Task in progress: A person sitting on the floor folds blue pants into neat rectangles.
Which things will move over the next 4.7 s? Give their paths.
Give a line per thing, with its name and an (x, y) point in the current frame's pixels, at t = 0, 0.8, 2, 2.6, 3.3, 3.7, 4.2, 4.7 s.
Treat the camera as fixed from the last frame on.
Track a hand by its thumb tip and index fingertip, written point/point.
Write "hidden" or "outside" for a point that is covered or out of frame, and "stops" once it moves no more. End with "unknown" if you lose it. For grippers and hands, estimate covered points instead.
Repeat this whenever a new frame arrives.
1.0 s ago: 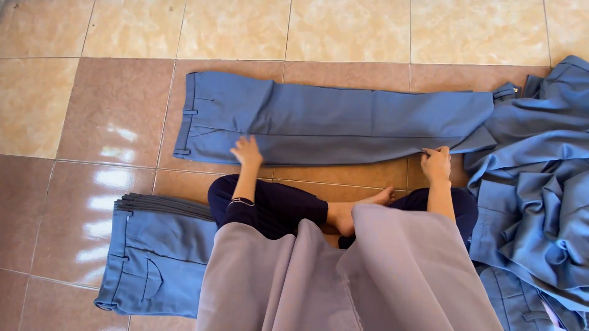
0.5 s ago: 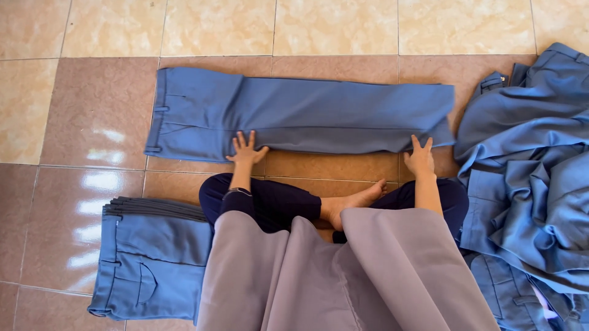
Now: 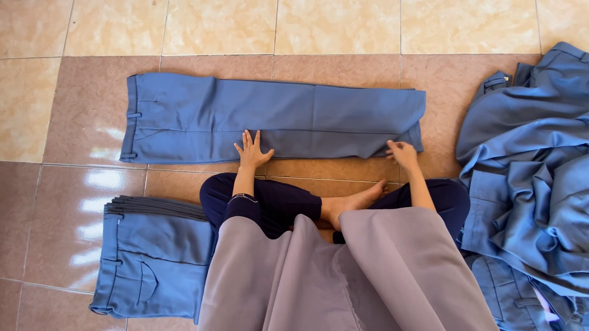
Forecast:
blue pants: (274, 118) (280, 119) (277, 119) (280, 118) (287, 119) (283, 119) (306, 124) (288, 124)
left hand: (274, 151)/(259, 130) (281, 156)/(265, 132) (276, 154)/(263, 131) (273, 154)/(260, 132) (277, 157)/(259, 132) (286, 158)/(284, 150) (317, 165)/(318, 159) (331, 145)/(332, 146)
right hand: (387, 140)/(390, 145) (432, 125)/(424, 118) (419, 142)/(429, 140) (426, 133)/(438, 139) (393, 140)/(388, 128) (388, 149)/(379, 141) (415, 146)/(408, 137) (347, 155)/(342, 148)

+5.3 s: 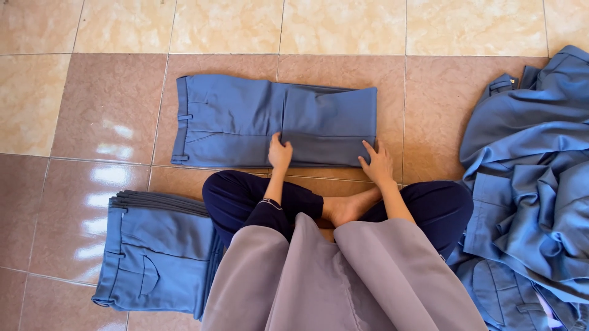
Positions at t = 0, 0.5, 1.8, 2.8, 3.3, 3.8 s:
blue pants: (278, 123) (274, 123) (302, 131) (301, 130) (303, 128) (306, 126)
left hand: (287, 143)/(280, 133) (275, 141)/(270, 136) (320, 116)/(304, 110) (311, 113)/(299, 115) (306, 147)/(299, 144) (305, 149)/(290, 134)
right hand: (359, 157)/(363, 141) (366, 148)/(373, 143) (395, 148)/(399, 148) (394, 147)/(398, 149) (394, 145)/(398, 146) (401, 138)/(404, 138)

